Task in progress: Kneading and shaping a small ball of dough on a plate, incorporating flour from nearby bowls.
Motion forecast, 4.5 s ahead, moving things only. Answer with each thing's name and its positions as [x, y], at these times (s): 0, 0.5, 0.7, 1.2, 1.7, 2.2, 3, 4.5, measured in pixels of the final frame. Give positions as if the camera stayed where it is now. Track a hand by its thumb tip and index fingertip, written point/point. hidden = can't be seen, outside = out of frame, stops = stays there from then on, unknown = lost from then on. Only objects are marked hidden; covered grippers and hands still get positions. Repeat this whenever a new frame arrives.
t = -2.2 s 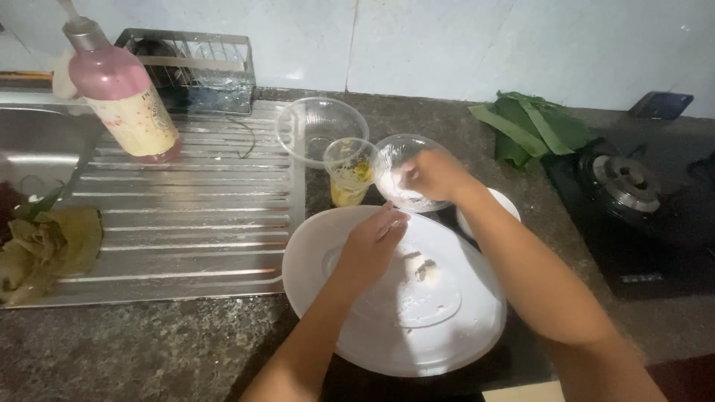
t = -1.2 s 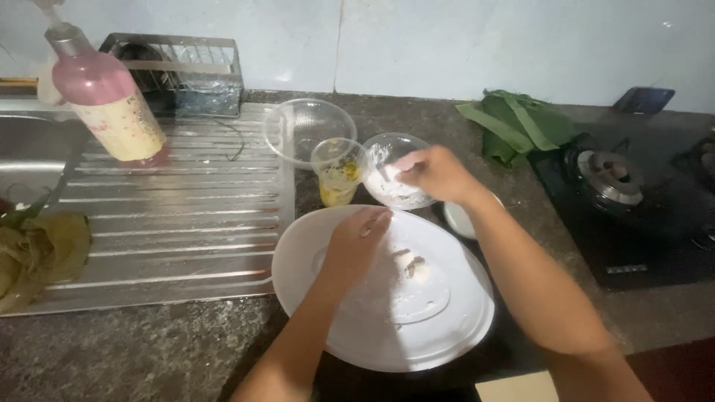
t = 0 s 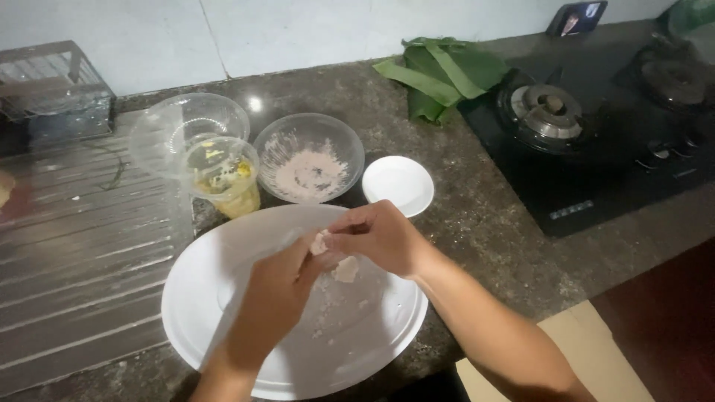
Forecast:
small flour-coated dough ball: [321, 242] [314, 241] [312, 240] [315, 242] [315, 237] [314, 243] [307, 235] [316, 248]
left hand: [331, 253]/[329, 260] [318, 239]/[332, 246] [318, 241]/[328, 255] [303, 240]/[333, 237] [321, 243]/[342, 240] [315, 241]/[345, 229] [305, 234]/[333, 237] [315, 238]/[347, 252]
right hand: [326, 240]/[322, 238] [332, 252]/[315, 234] [331, 246]/[314, 227] [326, 240]/[312, 228] [329, 238]/[311, 225] [324, 251]/[311, 234] [327, 244]/[304, 221] [332, 257]/[315, 226]

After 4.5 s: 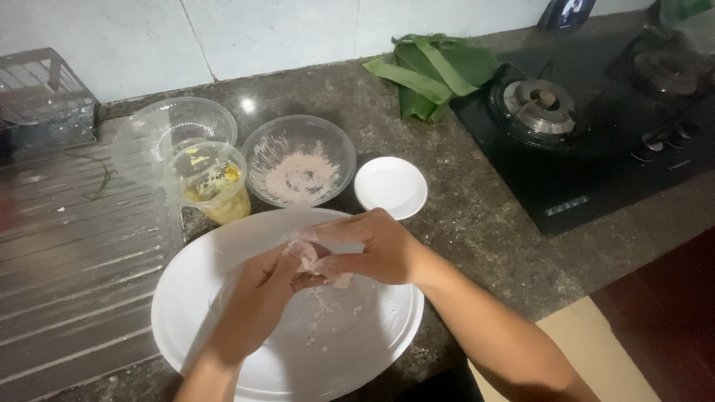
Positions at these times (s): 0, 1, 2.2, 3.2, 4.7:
small flour-coated dough ball: [304, 255] [295, 243] [287, 242] [288, 247] [298, 252]
left hand: [302, 245]/[337, 258] [292, 243]/[321, 249] [291, 239]/[315, 245] [296, 250]/[304, 228] [294, 263]/[303, 236]
right hand: [321, 264]/[302, 233] [311, 261]/[293, 228] [310, 263]/[289, 222] [307, 259]/[291, 263] [332, 285]/[322, 270]

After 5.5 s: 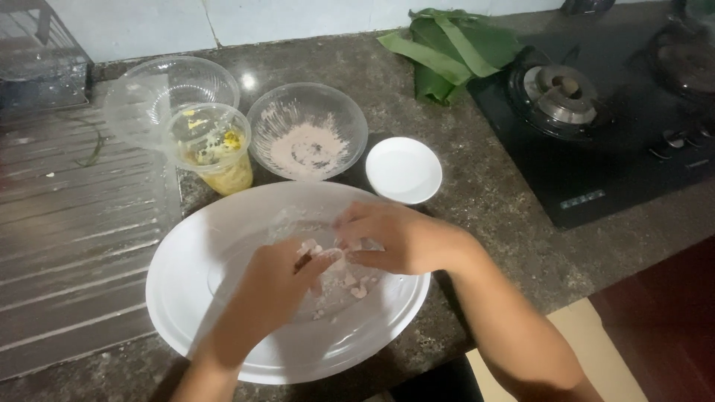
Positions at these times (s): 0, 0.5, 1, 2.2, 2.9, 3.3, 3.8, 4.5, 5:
small flour-coated dough ball: [327, 254] [335, 244] [330, 232] [329, 249] [319, 240] [319, 245] [329, 249] [328, 253] [329, 255]
left hand: [334, 254]/[311, 286] [340, 251]/[316, 281] [327, 248]/[309, 271] [336, 258]/[306, 281] [321, 255]/[318, 278] [331, 259]/[316, 284] [323, 252]/[314, 285] [328, 263]/[316, 292] [322, 254]/[307, 286]
right hand: [348, 259]/[347, 258] [351, 247]/[345, 243] [338, 236]/[335, 241] [337, 243]/[349, 254] [332, 235]/[348, 241] [329, 229]/[354, 242] [350, 240]/[338, 248] [355, 256]/[372, 262] [347, 260]/[340, 256]

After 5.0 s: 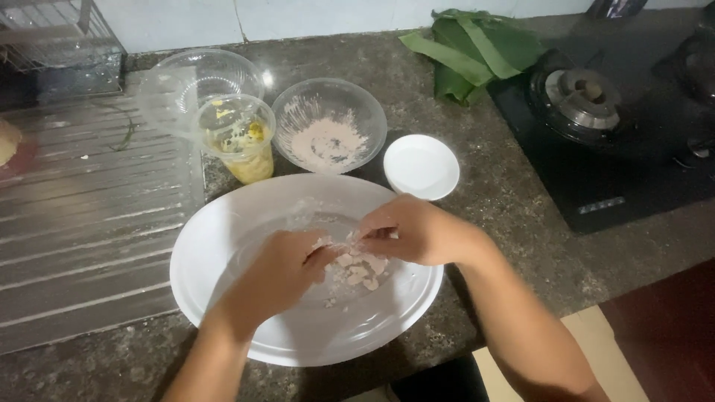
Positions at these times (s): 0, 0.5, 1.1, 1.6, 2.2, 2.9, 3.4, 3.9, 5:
left hand: [339, 244]/[322, 275] [330, 243]/[332, 259] [330, 244]/[334, 237] [343, 259]/[339, 230] [345, 248]/[340, 246] [342, 242]/[324, 264] [331, 251]/[333, 259] [325, 245]/[323, 249] [326, 251]/[334, 240]
right hand: [363, 251]/[356, 247] [360, 241]/[356, 241] [362, 233]/[362, 234] [360, 246]/[345, 235] [358, 238]/[352, 241] [364, 230]/[361, 236] [364, 219]/[364, 232] [360, 228]/[363, 238] [365, 228]/[351, 229]

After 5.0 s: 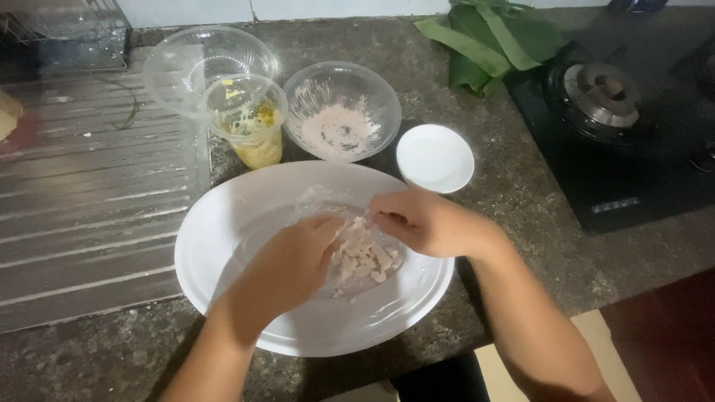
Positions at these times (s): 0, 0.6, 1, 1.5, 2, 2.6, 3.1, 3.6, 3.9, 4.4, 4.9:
left hand: [336, 241]/[345, 230] [359, 257]/[349, 220] [352, 242]/[353, 230] [346, 239]/[353, 231] [355, 231]/[334, 256] [344, 229]/[341, 242] [351, 231]/[342, 239] [357, 258]/[360, 241] [354, 245]/[356, 237] [350, 227]/[338, 226] [345, 233]/[349, 222]
right hand: [378, 219]/[363, 219] [377, 246]/[365, 229] [365, 241]/[352, 234] [367, 232]/[361, 235] [372, 240]/[368, 242] [369, 236]/[354, 232] [376, 233]/[371, 232] [380, 252]/[371, 238] [357, 245]/[361, 246] [370, 232]/[371, 232] [370, 234]/[356, 233]

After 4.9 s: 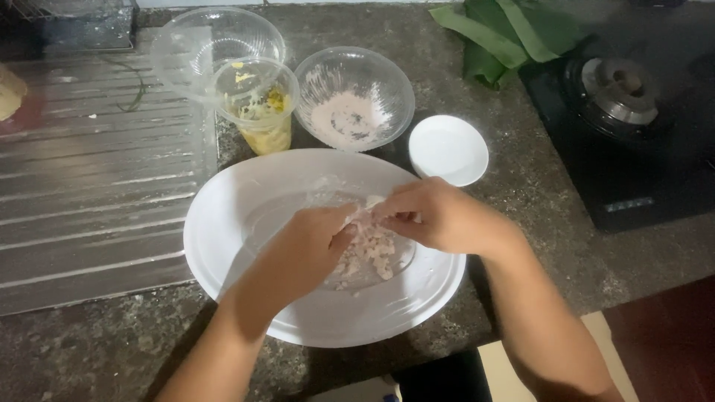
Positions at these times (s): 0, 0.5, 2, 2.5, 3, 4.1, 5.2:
left hand: [357, 223]/[360, 212] [354, 217]/[347, 212] [347, 240]/[355, 236] [353, 227]/[346, 236] [361, 230]/[356, 204] [356, 234]/[342, 250] [350, 227]/[343, 225]
right hand: [383, 225]/[368, 224] [384, 221]/[372, 216] [382, 219]/[366, 224] [375, 211]/[358, 208] [379, 218]/[373, 220] [379, 227]/[377, 226] [385, 211]/[380, 212]

